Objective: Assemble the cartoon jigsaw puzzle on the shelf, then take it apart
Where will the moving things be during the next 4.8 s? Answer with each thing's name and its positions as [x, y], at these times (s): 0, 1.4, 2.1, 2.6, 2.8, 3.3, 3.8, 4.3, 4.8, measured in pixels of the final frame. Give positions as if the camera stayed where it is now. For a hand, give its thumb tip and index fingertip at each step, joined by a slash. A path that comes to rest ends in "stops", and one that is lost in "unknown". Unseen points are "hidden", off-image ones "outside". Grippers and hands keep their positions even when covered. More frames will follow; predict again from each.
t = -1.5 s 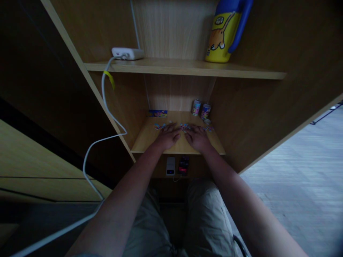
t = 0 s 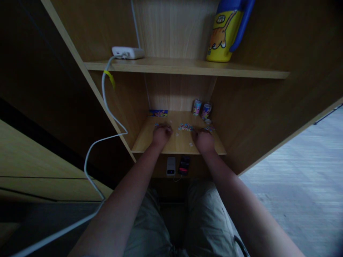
left hand: [173, 131]/[171, 127] [176, 134]/[175, 136] [178, 135]/[176, 137] [176, 135]/[175, 136] [176, 134]/[173, 132] [180, 136]/[182, 133] [179, 137]/[181, 137] stops
right hand: [192, 136]/[196, 133] [189, 135]/[197, 135] [191, 136]/[196, 135] [192, 133]/[195, 134] [196, 132]/[199, 133] [188, 136]/[186, 130] [186, 137]/[184, 131] stops

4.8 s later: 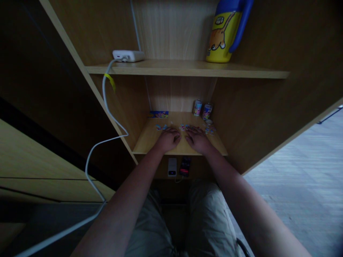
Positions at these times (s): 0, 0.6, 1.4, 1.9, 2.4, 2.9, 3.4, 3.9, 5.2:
left hand: [180, 138]/[181, 139] [179, 138]/[180, 139] [179, 138]/[180, 139] [176, 135]/[175, 135] [183, 140]/[185, 133] [180, 138]/[178, 137] [177, 134]/[176, 135] [177, 133]/[174, 131] [179, 136]/[181, 137]
right hand: [187, 137]/[184, 131] [186, 139]/[187, 136] [187, 138]/[188, 134] [193, 136]/[196, 133] [190, 137]/[189, 135] [189, 137]/[189, 138] [188, 138]/[189, 136] [194, 136]/[193, 131] [187, 138]/[189, 135]

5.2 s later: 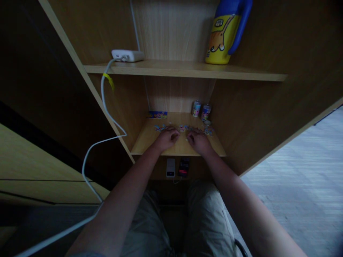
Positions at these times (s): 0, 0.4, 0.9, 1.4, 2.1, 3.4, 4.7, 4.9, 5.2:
small jigsaw piece: hidden hidden hidden hidden [185, 138] [182, 134] [176, 137] [176, 137] hidden
left hand: [177, 137]/[180, 138] [174, 134]/[173, 135] [180, 137]/[184, 132] [178, 137]/[177, 136] [177, 135]/[181, 134] [173, 135]/[179, 133] [172, 137]/[177, 137] [173, 138]/[177, 139] [173, 134]/[171, 132]
right hand: [186, 139]/[188, 136] [191, 137]/[194, 134] [185, 139]/[184, 135] [185, 140]/[181, 134] [184, 139]/[185, 138] [194, 136]/[193, 130] [185, 139]/[186, 135] [185, 139]/[187, 135] [194, 134]/[197, 133]

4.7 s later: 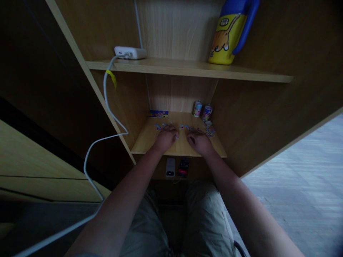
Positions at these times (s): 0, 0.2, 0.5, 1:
left hand: [173, 136]/[178, 137] [173, 137]/[178, 139] [174, 134]/[172, 131] [179, 136]/[181, 135]
right hand: [186, 139]/[187, 135] [186, 139]/[188, 135] [195, 134]/[197, 134] [187, 138]/[188, 133]

